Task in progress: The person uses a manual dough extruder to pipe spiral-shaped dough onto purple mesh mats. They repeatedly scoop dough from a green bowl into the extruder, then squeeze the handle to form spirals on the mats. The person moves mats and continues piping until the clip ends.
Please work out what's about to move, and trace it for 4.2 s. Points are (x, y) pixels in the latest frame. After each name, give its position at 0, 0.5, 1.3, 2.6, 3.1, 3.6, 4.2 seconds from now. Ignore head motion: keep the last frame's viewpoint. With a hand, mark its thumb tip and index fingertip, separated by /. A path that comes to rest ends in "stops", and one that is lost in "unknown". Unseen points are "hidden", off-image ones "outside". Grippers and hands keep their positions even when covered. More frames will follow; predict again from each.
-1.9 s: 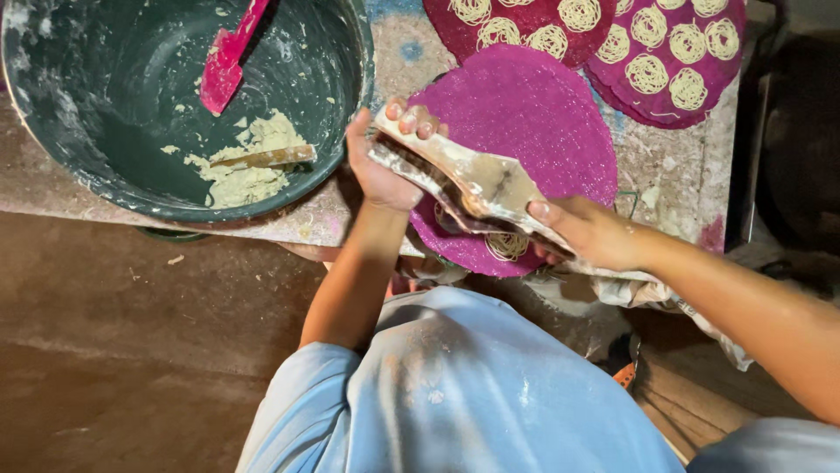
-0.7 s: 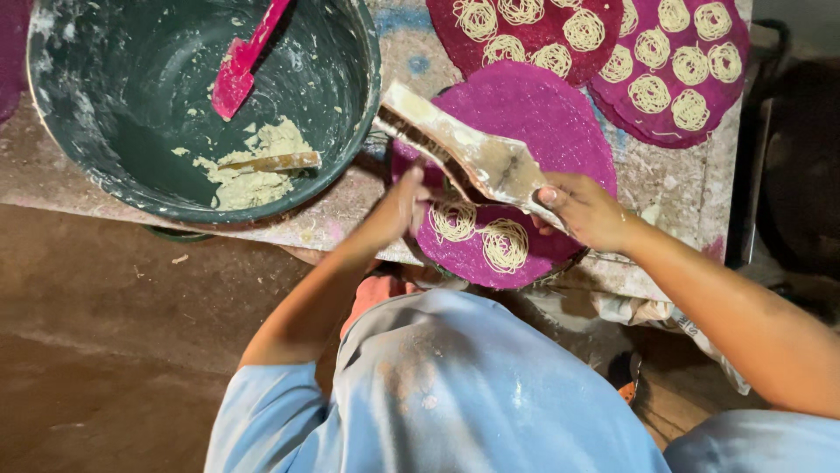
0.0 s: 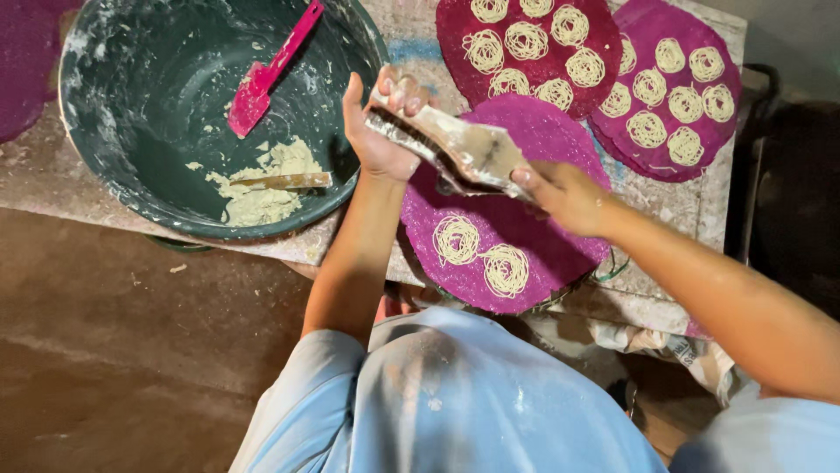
wooden manual dough extruder: (475, 158) (473, 148) (497, 120) (532, 97) (530, 81) (447, 119) (273, 201)
left hand: (350, 77)/(380, 100) (354, 71)/(381, 92) (434, 151)/(427, 117) (448, 15)/(452, 41) (467, 49)/(501, 92) (463, 144)/(477, 92) (208, 238)/(220, 177)
right hand: (520, 176)/(519, 187) (518, 163)/(519, 184) (535, 141)/(532, 160) (569, 110)/(570, 128) (569, 101)/(568, 125) (522, 176)/(529, 124) (425, 237)/(434, 196)

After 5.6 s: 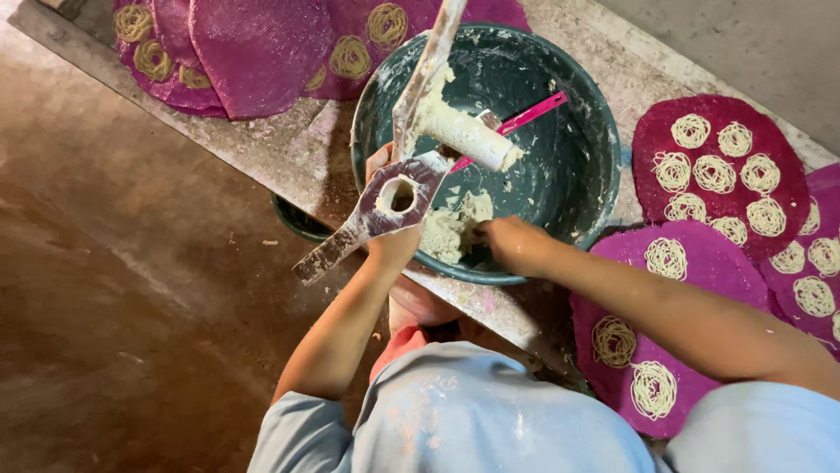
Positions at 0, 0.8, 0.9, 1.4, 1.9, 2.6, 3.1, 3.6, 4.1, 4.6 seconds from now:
wooden manual dough extruder: (409, 171) (470, 187) (485, 189) (476, 145) (476, 113) (396, 98) (646, 236) (711, 372) (820, 397) (725, 337)
flat wooden dough stick: hidden (530, 195) (515, 192) (500, 188) (494, 160) (514, 172) (445, 212) stops
left hand: (436, 179)/(425, 164) (472, 208)/(461, 148) (492, 218)/(491, 164) (479, 168)/(466, 105) (478, 135)/(449, 52) (398, 129)/(398, 103) (562, 284)/(583, 254) (682, 380)/(702, 357) (778, 359)/outside (669, 225)/(688, 245)
right hand: (496, 248)/(483, 241) (554, 210)/(549, 215) (535, 226)/(536, 213) (533, 235)/(530, 197) (522, 212)/(518, 183) (574, 216)/(567, 202) (816, 220)/(693, 152) (786, 452)/(825, 430) outside/(764, 432) (766, 382)/(735, 419)

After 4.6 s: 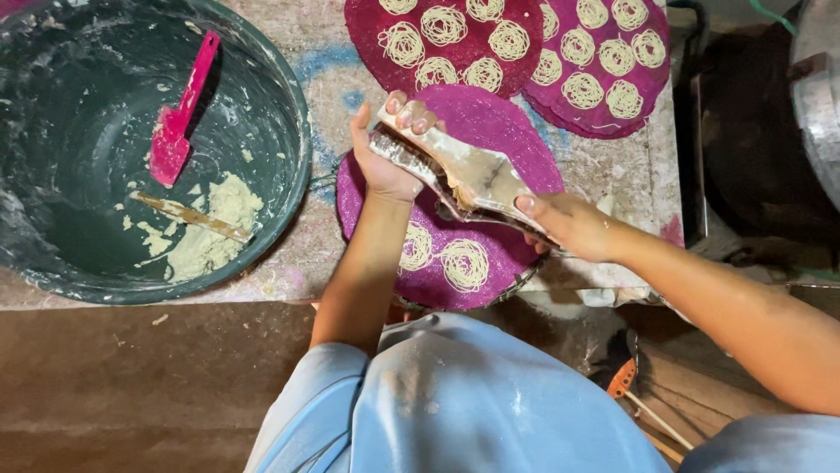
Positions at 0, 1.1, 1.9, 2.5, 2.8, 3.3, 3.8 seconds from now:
wooden manual dough extruder: (475, 181) (488, 155) (544, 210) (546, 212) (565, 191) (571, 178) (513, 152)
left hand: (364, 108)/(390, 116) (422, 128)/(453, 152) (452, 109)/(474, 139) (456, 116)/(475, 142) (474, 106)/(499, 123) (487, 200)/(492, 175) (407, 70)/(435, 96)
right hand: (526, 199)/(534, 241) (539, 171)/(534, 202) (585, 232)/(584, 268) (589, 232)/(590, 267) (608, 215)/(607, 242) (613, 207)/(600, 231) (552, 173)/(552, 192)

